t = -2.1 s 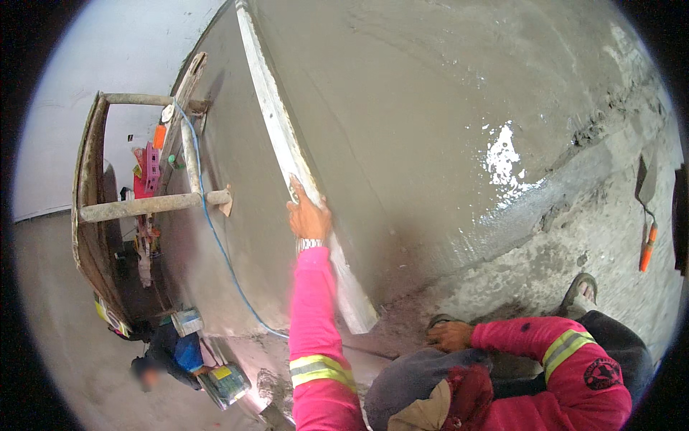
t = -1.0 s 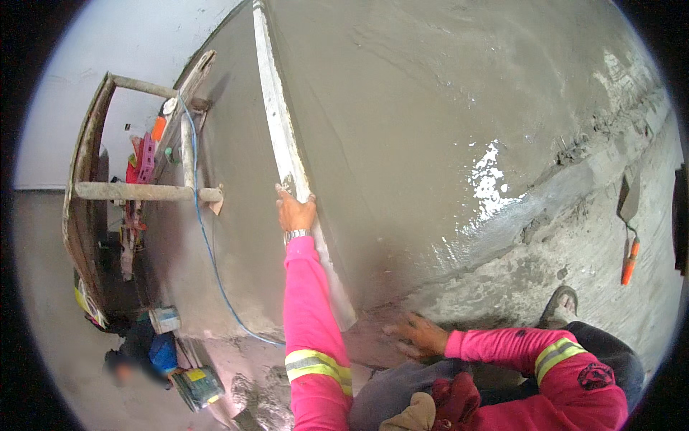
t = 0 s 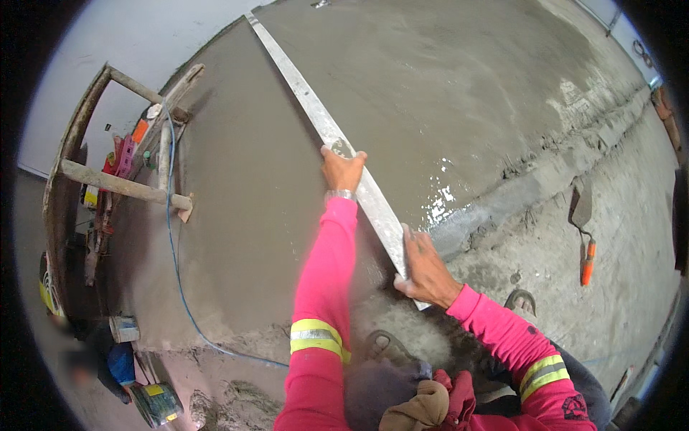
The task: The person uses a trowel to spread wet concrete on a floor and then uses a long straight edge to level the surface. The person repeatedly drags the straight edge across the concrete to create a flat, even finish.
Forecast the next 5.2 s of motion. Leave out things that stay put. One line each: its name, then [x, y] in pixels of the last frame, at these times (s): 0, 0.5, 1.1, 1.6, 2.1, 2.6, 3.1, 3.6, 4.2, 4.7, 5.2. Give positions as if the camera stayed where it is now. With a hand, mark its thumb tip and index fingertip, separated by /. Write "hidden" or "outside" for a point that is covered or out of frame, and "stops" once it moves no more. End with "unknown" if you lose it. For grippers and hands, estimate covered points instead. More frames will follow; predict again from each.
long metal straight edge: [340, 145] [371, 133] [380, 116] [373, 107] [373, 115] [364, 113] [365, 117] [352, 117] [344, 120] stops
left hand: [364, 153]/[326, 148] [397, 146]/[358, 136] [406, 125]/[364, 115] [413, 130]/[406, 132] [410, 134]/[406, 133] [405, 133]/[400, 132] [404, 138]/[399, 138] [391, 132]/[386, 133] [382, 134]/[376, 135] stops
right hand: [400, 277]/[409, 225] [425, 267]/[437, 215] [435, 241]/[446, 191] [435, 239]/[448, 192] [434, 244]/[445, 199] [432, 244]/[444, 197] [432, 249]/[441, 201] [424, 244]/[432, 197] [417, 244]/[424, 196] stops

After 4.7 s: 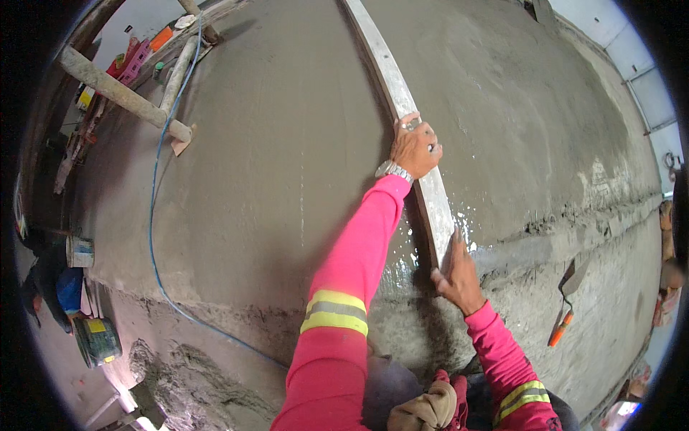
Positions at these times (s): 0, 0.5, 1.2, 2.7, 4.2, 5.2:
long metal straight edge: [408, 116] [403, 117] [399, 115] [391, 119] [386, 126] [384, 131]
left hand: [438, 148]/[431, 146] [433, 147]/[427, 146] [429, 145]/[423, 145] [424, 148]/[417, 147] [421, 155]/[416, 154] [420, 159]/[415, 158]
right hand: [437, 271]/[461, 227] [434, 270]/[456, 225] [432, 271]/[455, 224] [434, 275]/[453, 225] [438, 282]/[455, 232] [438, 286]/[456, 234]

